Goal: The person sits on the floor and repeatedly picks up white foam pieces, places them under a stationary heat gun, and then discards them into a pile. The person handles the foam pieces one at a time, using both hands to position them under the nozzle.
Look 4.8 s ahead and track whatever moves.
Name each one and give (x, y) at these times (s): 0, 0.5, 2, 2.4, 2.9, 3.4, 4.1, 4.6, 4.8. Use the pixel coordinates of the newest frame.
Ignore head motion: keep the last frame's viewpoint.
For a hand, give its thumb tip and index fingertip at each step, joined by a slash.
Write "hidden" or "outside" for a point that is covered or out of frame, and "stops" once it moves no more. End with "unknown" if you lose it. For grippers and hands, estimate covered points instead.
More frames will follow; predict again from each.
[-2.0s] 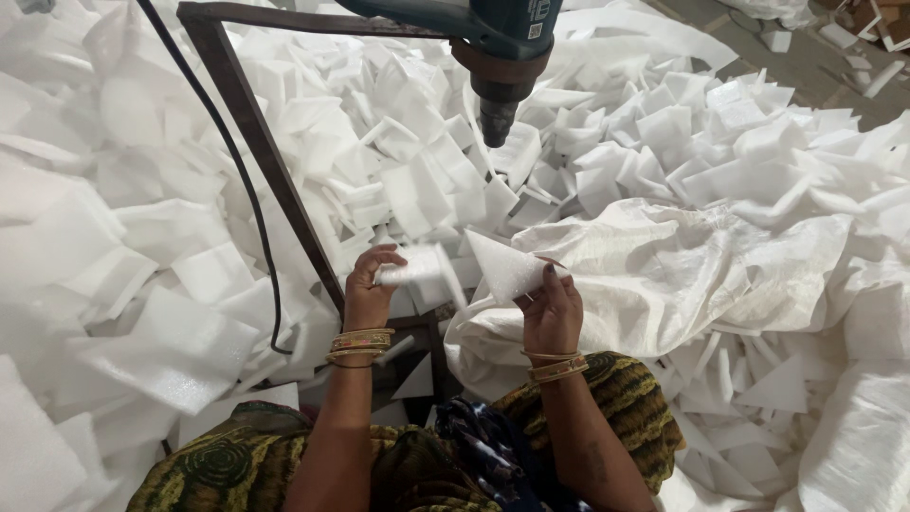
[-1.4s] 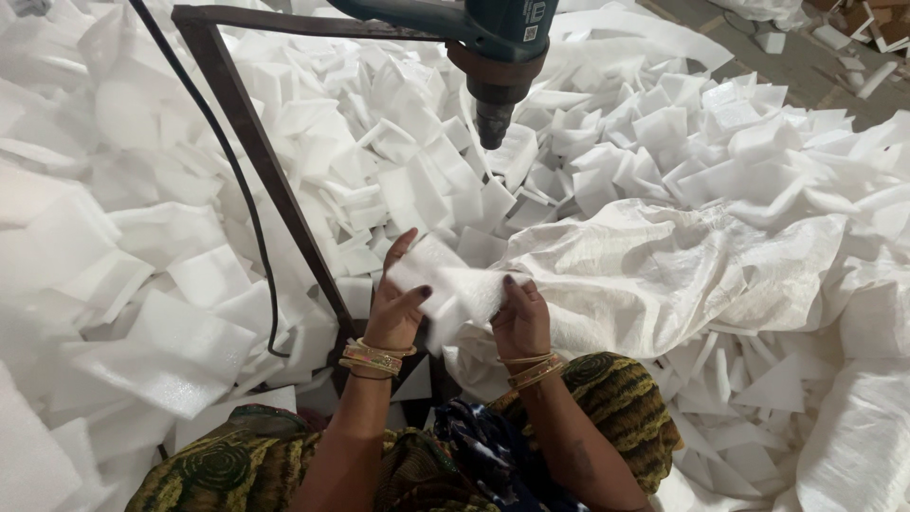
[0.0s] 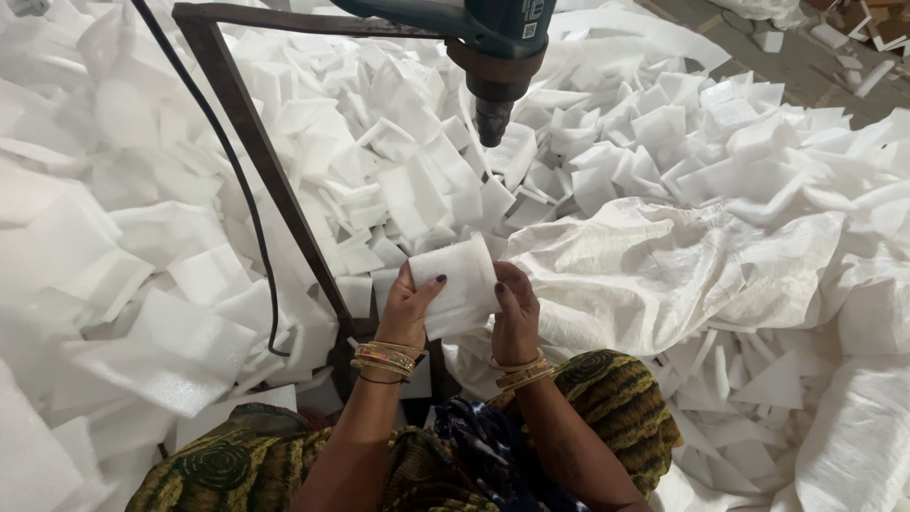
L-shaped white foam piece: (454, 286) (453, 292) (458, 275) (449, 191) (454, 227) (453, 267) (455, 217) (441, 281) (421, 266)
triangular white foam piece: (488, 270) (484, 266) (488, 256) (486, 180) (488, 209) (488, 250) (488, 205) (475, 264) (449, 246)
left hand: (441, 278)/(440, 258) (441, 277)/(440, 259) (445, 264)/(445, 240) (441, 158)/(441, 152) (447, 206)/(426, 190) (447, 253)/(444, 233) (447, 191)/(444, 173) (434, 270)/(433, 250) (403, 261)/(394, 241)
right hand: (498, 285)/(494, 265) (495, 281)/(491, 261) (506, 267)/(493, 235) (552, 165)/(489, 157) (532, 240)/(499, 196) (515, 287)/(494, 230) (491, 182)/(496, 168) (490, 252)/(475, 243) (509, 261)/(508, 242)

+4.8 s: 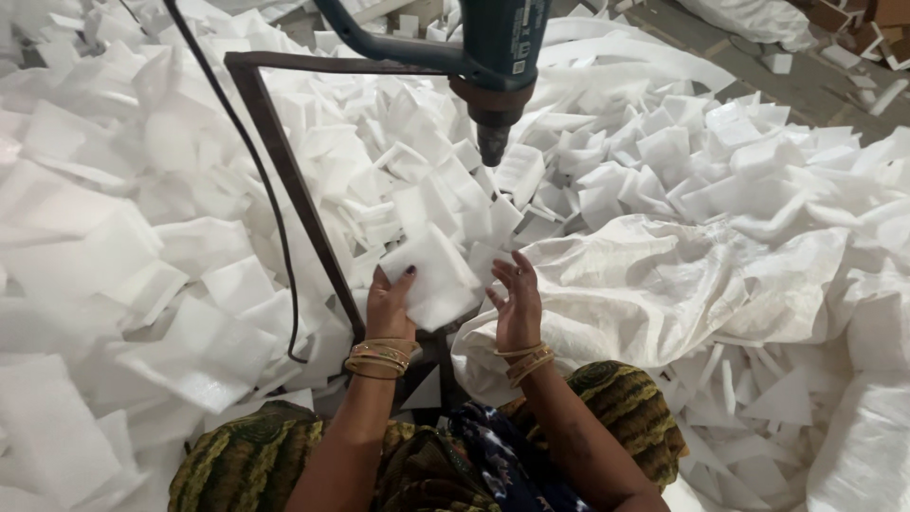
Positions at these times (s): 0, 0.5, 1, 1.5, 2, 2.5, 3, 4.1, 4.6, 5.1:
L-shaped white foam piece: (431, 277) (456, 278) (490, 253) (510, 201) (480, 249) (476, 276) (478, 281) (485, 250) (481, 284) (668, 132)
triangular white foam piece: (456, 257) (433, 255) (452, 251) (469, 193) (448, 244) (440, 273) (439, 273) (455, 250) (449, 292) hidden
left hand: (413, 273)/(404, 254) (376, 250)/(380, 241) (435, 215)/(457, 235) (450, 148)/(465, 157) (440, 207)/(465, 219) (421, 243)/(445, 250) (435, 259)/(444, 254) (446, 230)/(454, 224) (434, 276)/(441, 270) (378, 360)/(377, 362)
right hand: (515, 270)/(515, 251) (482, 294)/(477, 270) (504, 243)/(498, 233) (526, 190)/(527, 176) (493, 238)/(490, 230) (497, 258)/(485, 256) (499, 276)/(493, 258) (504, 234)/(498, 225) (495, 259)/(486, 254) (710, 177)/(714, 168)

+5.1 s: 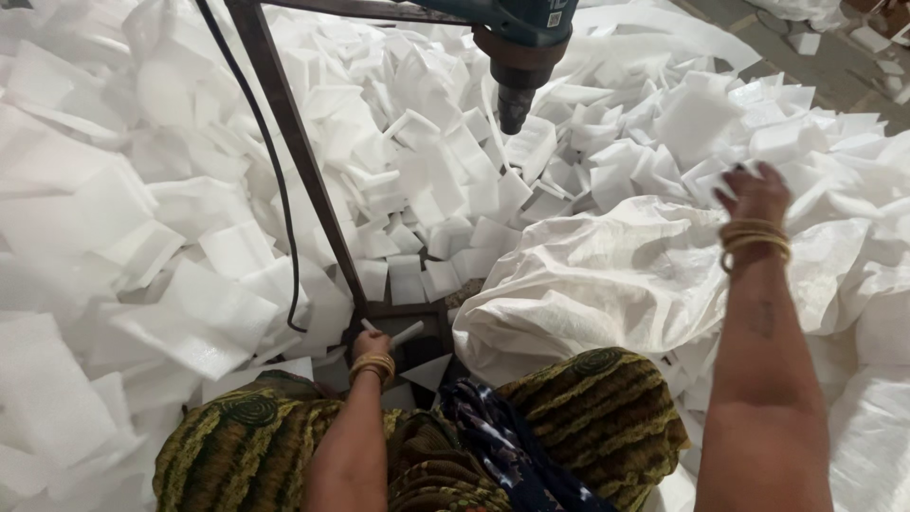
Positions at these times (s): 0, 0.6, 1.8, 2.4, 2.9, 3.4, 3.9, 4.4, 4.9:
L-shaped white foam piece: (397, 337) (399, 338) (456, 280) (482, 254) (474, 269) (453, 261) (464, 272) (470, 277) (471, 279)
small white foam offcut: hidden hidden hidden (584, 259) (512, 260) (537, 258) outside hidden hidden
left hand: (383, 335)/(382, 337) (396, 351)/(394, 339) (439, 280)/(443, 278) (456, 266)/(459, 255) (468, 277)/(471, 251) (443, 272)/(446, 256) (453, 268)/(457, 251) (461, 270)/(466, 253) (461, 270)/(466, 255)
right hand: (739, 170)/(744, 161) (662, 393)/(660, 391) (665, 377)/(673, 374) (597, 258)/(602, 241) (525, 270)/(529, 250) (558, 261)/(555, 246) (875, 355)/(842, 308) (634, 407)/(633, 404) (637, 405)/(640, 410)

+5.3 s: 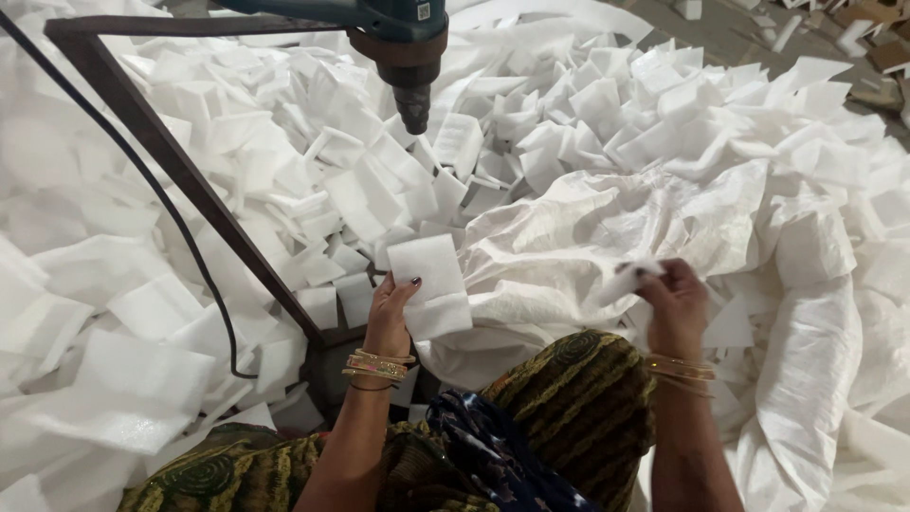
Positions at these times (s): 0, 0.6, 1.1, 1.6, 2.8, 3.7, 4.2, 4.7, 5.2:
small white foam offcut: (626, 282) (477, 280) (520, 278) hidden hidden hidden hidden hidden hidden
triangular white foam piece: hidden hidden hidden hidden (614, 324) (479, 267) (480, 279) (474, 267) (473, 265)
right hand: (640, 274)/(645, 268) (470, 294)/(478, 277) (541, 266)/(542, 258) (678, 313)/(673, 312) (629, 324)/(635, 314) (497, 304)/(482, 270) (491, 304)/(485, 260) (489, 298)/(486, 259) (484, 297)/(481, 257)

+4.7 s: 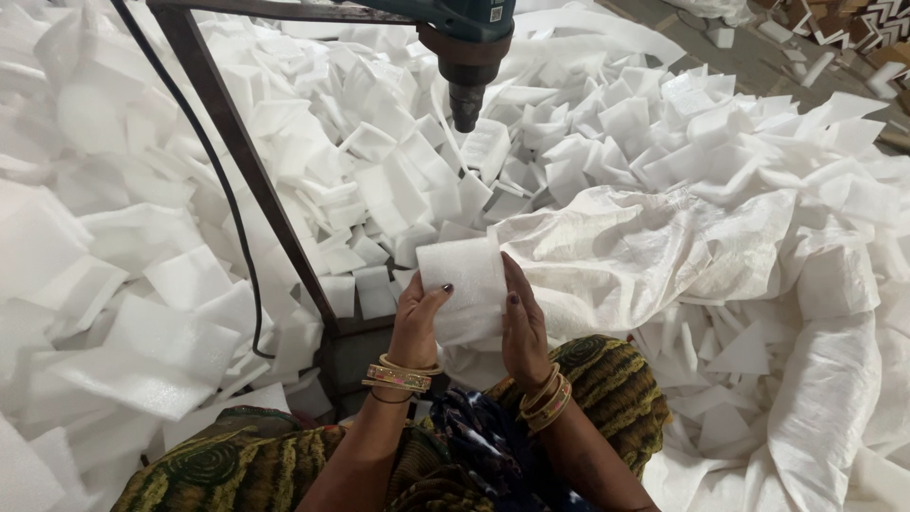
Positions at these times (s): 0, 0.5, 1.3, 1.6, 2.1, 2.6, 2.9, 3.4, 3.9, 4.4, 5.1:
L-shaped white foam piece: (462, 290) (459, 288) (425, 179) (432, 193) (441, 261) (439, 264) (420, 242) (440, 271) (467, 230) (485, 180) (448, 253)
triangular white foam piece: (498, 263) (496, 261) (461, 165) (466, 172) (473, 226) (471, 232) (449, 230) (442, 230) (435, 230) (445, 176) (413, 247)
left hand: (447, 288)/(453, 263) (443, 285)/(448, 261) (404, 157)/(409, 156) (408, 169)/(412, 162) (429, 252)/(431, 240) (425, 261)/(425, 244) (394, 245)/(394, 224) (372, 225)/(387, 214) (419, 194)/(430, 217) (427, 137)/(441, 166) (403, 222)/(414, 223)
right hand: (512, 295)/(508, 256) (505, 294)/(504, 254) (524, 139)/(454, 139) (521, 153)/(462, 144) (505, 271)/(478, 218) (506, 269)/(480, 220) (485, 261)/(474, 241) (475, 267)/(468, 236) (486, 220)/(484, 210) (504, 173)/(503, 161) (462, 246)/(460, 233)

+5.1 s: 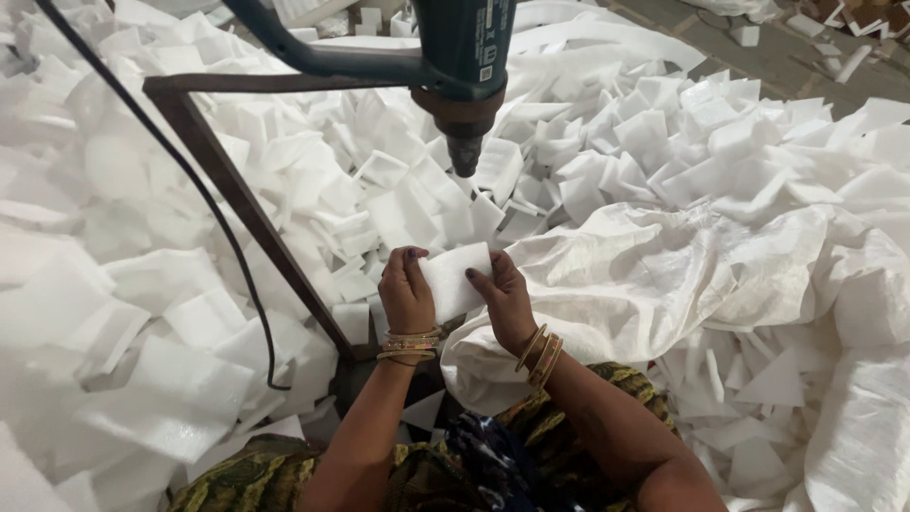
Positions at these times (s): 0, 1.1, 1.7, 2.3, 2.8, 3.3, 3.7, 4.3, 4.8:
L-shaped white foam piece: (456, 280) (477, 281) (449, 287) (479, 279) (456, 309) (478, 314) (480, 286) (482, 226) (471, 293)
triangular white foam piece: (421, 276) (437, 281) (413, 287) (436, 273) (414, 296) (437, 281) (444, 243) (447, 193) (433, 267)
left hand: (409, 251)/(422, 251) (440, 295)/(431, 271) (403, 266)/(414, 256) (426, 276)/(427, 272) (418, 282)/(417, 252) (447, 289)/(442, 253) (447, 253)/(441, 224) (452, 194)/(449, 180) (440, 263)/(435, 251)
right hand: (471, 272)/(470, 259) (494, 269)/(491, 257) (473, 314)/(471, 294) (502, 273)/(495, 255) (485, 349)/(478, 317) (490, 279)/(488, 264) (499, 249)/(499, 236) (500, 190)/(503, 176) (482, 258)/(482, 243)

